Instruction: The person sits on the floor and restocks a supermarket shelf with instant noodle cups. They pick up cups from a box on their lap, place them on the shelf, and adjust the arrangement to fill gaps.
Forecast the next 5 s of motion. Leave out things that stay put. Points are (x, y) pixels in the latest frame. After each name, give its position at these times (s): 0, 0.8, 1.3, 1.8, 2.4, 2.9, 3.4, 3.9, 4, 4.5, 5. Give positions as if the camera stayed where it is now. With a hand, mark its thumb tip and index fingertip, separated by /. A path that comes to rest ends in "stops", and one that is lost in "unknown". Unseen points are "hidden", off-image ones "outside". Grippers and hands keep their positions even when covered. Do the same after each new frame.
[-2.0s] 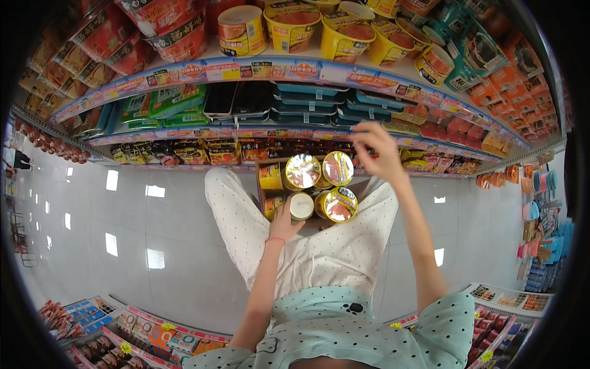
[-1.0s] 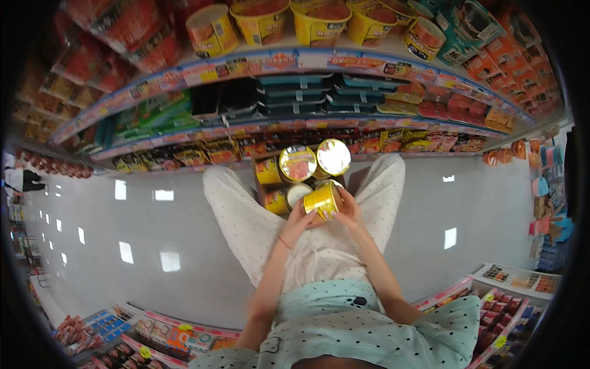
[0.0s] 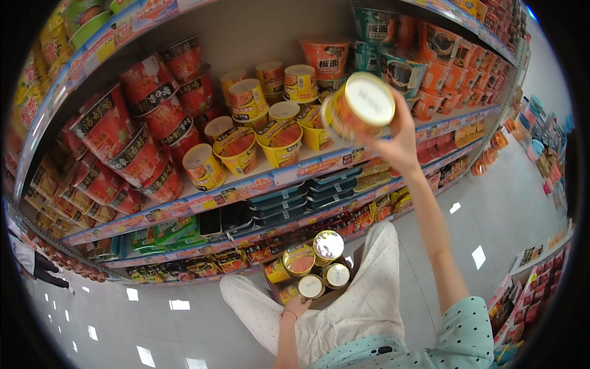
yellow instant noodle cup: (360, 108) (337, 88) stops
yellow instant noodle cup: (327, 246) (327, 246) (327, 246) (324, 248) (332, 275) (223, 186) (206, 113) (214, 113) stops
left hand: (309, 303)/(302, 300) (310, 301)/(290, 286) (315, 297)/(294, 281) (314, 297)/(294, 280) (328, 284)/(319, 275) (243, 200)/(200, 169) (220, 113)/(188, 99) (231, 116)/(196, 105) (230, 124)/(195, 106) (222, 120)/(194, 97) (280, 281)/(279, 277)
right hand: (354, 140)/(377, 88) (330, 95)/(350, 73) (343, 107)/(362, 87) (334, 260)/(314, 234) (334, 290)/(343, 264) (344, 288)/(348, 267) (344, 287)/(346, 269) (343, 289)/(345, 270) (343, 289)/(344, 271) (343, 289)/(343, 270) (314, 285)/(309, 251)

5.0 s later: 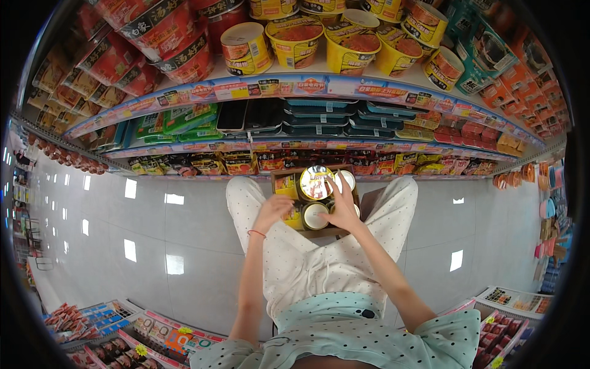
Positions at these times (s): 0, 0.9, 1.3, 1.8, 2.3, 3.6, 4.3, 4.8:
yellow instant noodle cup: (316, 184) (307, 208) (298, 160) (246, 19) (236, 22) stops
yellow instant noodle cup: (350, 212) (350, 212) (350, 212) (350, 212) (350, 212) (344, 213) (353, 166) (300, 11)
left hand: (289, 201)/(289, 195) (308, 207)/(305, 193) (268, 189)/(288, 187) (273, 189)/(292, 191) (276, 189)/(293, 193) (311, 217)/(300, 205) (318, 229)/(313, 199) (319, 229)/(313, 199)
right hand: (320, 216)/(329, 179) (303, 225)/(320, 195) (299, 191)/(311, 130) (235, 40)/outside (222, 46)/outside (339, 231)/(355, 199) (357, 189)/(380, 145) (291, 16)/outside

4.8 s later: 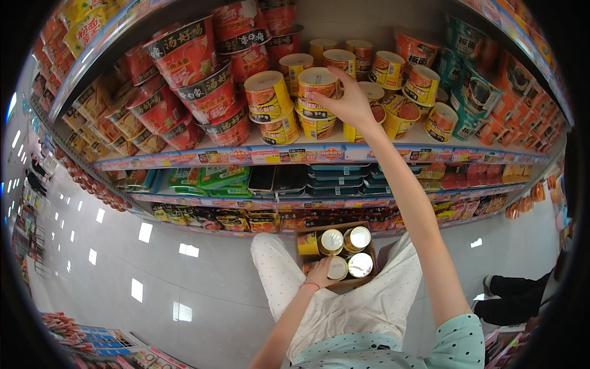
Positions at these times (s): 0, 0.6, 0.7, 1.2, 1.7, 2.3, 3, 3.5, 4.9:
yellow instant noodle cup: (336, 268) (336, 268) (335, 268) (336, 269) (372, 199) (374, 83) (368, 84) (374, 84) (374, 84)
yellow instant noodle cup: (331, 242) (331, 242) (331, 242) (331, 242) (331, 242) (331, 242) (330, 244) (322, 244) (413, 100)
left hand: (337, 282)/(331, 254) (335, 280)/(336, 254) (335, 279)/(334, 254) (335, 270)/(326, 250) (297, 248)/(312, 249) (324, 255)/(311, 246) (334, 252)/(327, 230) (333, 255)/(309, 227) (326, 270)/(311, 250)
right hand: (311, 97)/(331, 68) (318, 99)/(340, 63) (344, 110)/(360, 76) (337, 288)/(349, 254) (372, 237)/(381, 188) (367, 103)/(394, 78) (361, 103)/(389, 82) (375, 154)/(385, 131) (404, 112)/(432, 89)

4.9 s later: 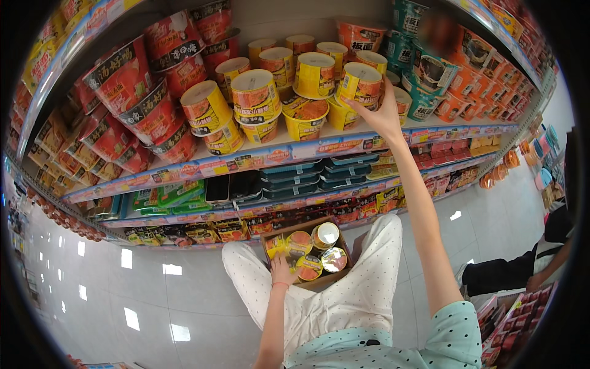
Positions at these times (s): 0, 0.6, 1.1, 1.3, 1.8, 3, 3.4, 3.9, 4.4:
yellow instant noodle cup: (325, 235) (324, 235) (316, 226) (326, 153) (302, 100) stops
right hand: (351, 101)/(380, 73) (326, 242)/(322, 220) (320, 236)/(319, 203) (334, 174)/(339, 123) (299, 109)/(304, 76) (309, 109)/(321, 71) (387, 127)/(389, 116) (328, 274)/(327, 263) (328, 274)/(328, 264)

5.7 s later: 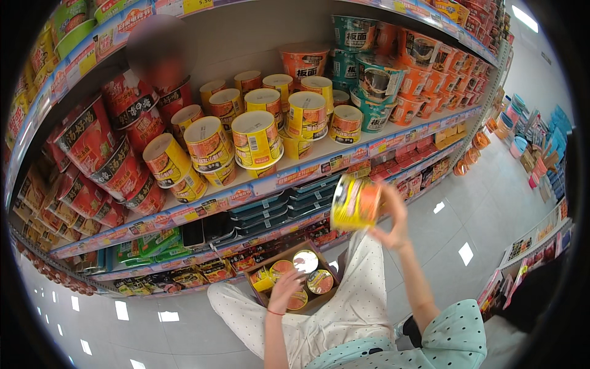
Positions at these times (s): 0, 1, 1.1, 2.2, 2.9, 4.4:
yellow instant noodle cup: (357, 203) (352, 105) stops
yellow instant noodle cup: (262, 279) (262, 279) (262, 279) (266, 279) (302, 275) (215, 76)
left hand: (295, 281)/(296, 269) (266, 286)/(265, 284) (266, 286)/(264, 284) (270, 286)/(258, 271) (305, 296)/(292, 274) (289, 287)/(269, 281)
right hand: (365, 230)/(379, 182) (348, 110)/(357, 84) (347, 110)/(357, 82) (334, 275)/(329, 260) (312, 292)/(314, 256) (205, 83)/(212, 60)

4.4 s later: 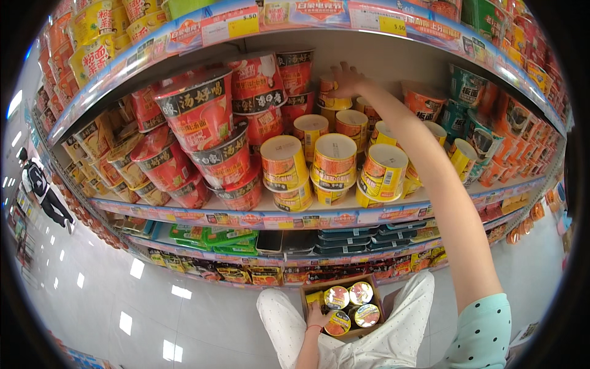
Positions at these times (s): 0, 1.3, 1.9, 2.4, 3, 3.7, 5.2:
yellow instant noodle cup: (337, 323) (336, 318) (440, 243) (374, 80) (369, 93) (363, 92) (363, 92)
yellow instant noodle cup: (336, 297) (336, 297) (336, 297) (336, 297) (336, 297) (336, 297) (399, 103)
left hand: (332, 312)/(314, 301) (345, 329)/(322, 309) (326, 301)/(327, 299) (331, 319)/(328, 318) (334, 316)/(321, 302) (343, 308)/(322, 288) (325, 312)/(326, 309)
right hand: (321, 95)/(329, 74) (349, 333)/(360, 311) (434, 281)/(446, 204) (379, 86)/(363, 82) (389, 90)/(367, 72) (375, 333)/(374, 321) (386, 107)/(409, 89)

